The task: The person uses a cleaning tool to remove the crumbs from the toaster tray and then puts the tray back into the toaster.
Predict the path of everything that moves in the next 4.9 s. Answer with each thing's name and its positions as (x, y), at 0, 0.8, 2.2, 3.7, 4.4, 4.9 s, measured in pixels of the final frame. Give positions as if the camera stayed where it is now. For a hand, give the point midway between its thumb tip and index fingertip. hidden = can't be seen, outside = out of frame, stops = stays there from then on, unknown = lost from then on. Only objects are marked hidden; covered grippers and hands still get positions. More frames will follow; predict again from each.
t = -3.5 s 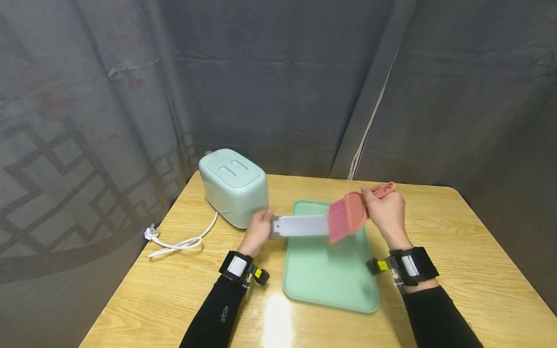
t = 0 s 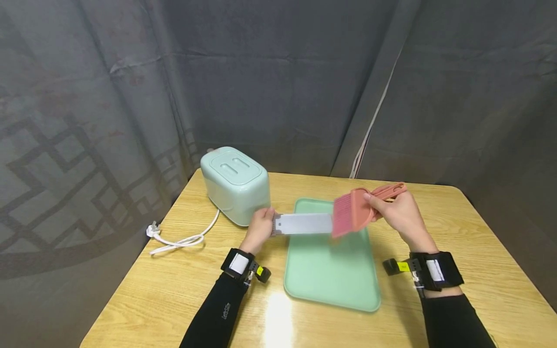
pink hand brush: (358, 210) (305, 212) (340, 212) (348, 218) (320, 211) (306, 213)
gray metal crumb tray: (304, 224) (323, 230) (302, 225) (304, 224) (290, 226) (326, 230)
right hand: (371, 198) (317, 201) (353, 202) (361, 205) (333, 200) (319, 203)

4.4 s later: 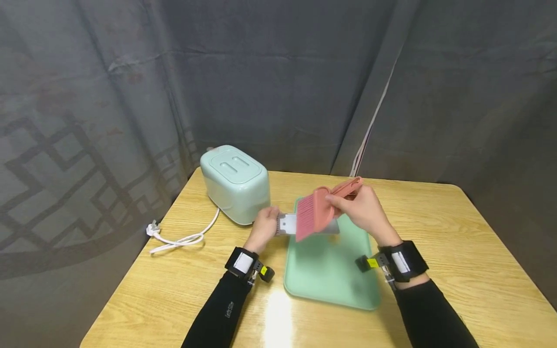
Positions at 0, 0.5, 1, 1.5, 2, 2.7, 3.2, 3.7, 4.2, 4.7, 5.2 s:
pink hand brush: (320, 210) (306, 212) (316, 212) (330, 211) (343, 212) (342, 215) (345, 217) (348, 215) (329, 204) (312, 207) (310, 211)
gray metal crumb tray: (290, 224) (326, 229) (287, 224) (298, 223) (302, 223) (302, 222) (302, 222) (303, 222) (297, 224) (325, 228) (328, 228)
right hand: (333, 198) (319, 202) (328, 201) (342, 203) (352, 202) (355, 204) (357, 204) (363, 201) (343, 194) (324, 195) (322, 199)

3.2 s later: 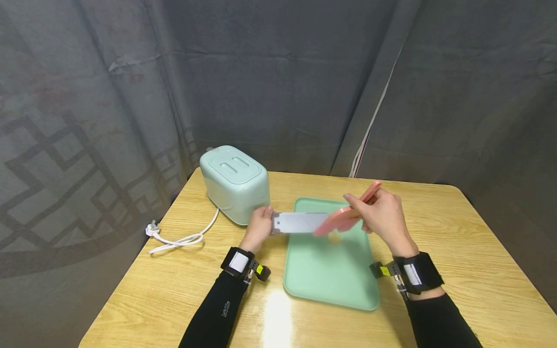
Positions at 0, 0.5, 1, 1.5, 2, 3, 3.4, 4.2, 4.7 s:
pink hand brush: (345, 217) (348, 216) (329, 205) (312, 209) (309, 212) (340, 211) (349, 211) (360, 212) (362, 212)
gray metal crumb tray: (302, 222) (302, 222) (296, 224) (325, 228) (327, 228) (301, 223) stops
right hand: (357, 204) (363, 202) (343, 195) (324, 195) (322, 199) (354, 197) (364, 196) (378, 194) (379, 196)

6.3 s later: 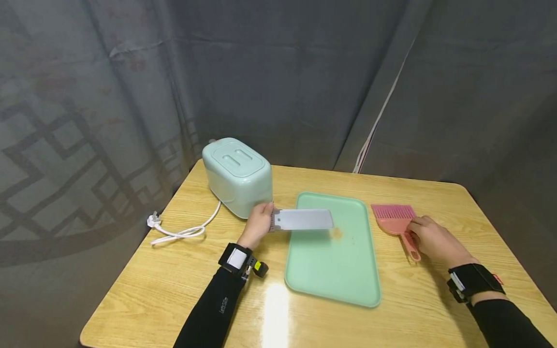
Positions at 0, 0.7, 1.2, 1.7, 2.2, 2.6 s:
gray metal crumb tray: (303, 220) (303, 218) (308, 208) (303, 194) (298, 200) (298, 213)
left hand: (277, 207) (277, 207) (285, 208) (291, 207) (294, 218) (260, 196)
right hand: (416, 237) (392, 223) (317, 226) (304, 220) (315, 218) (323, 231)

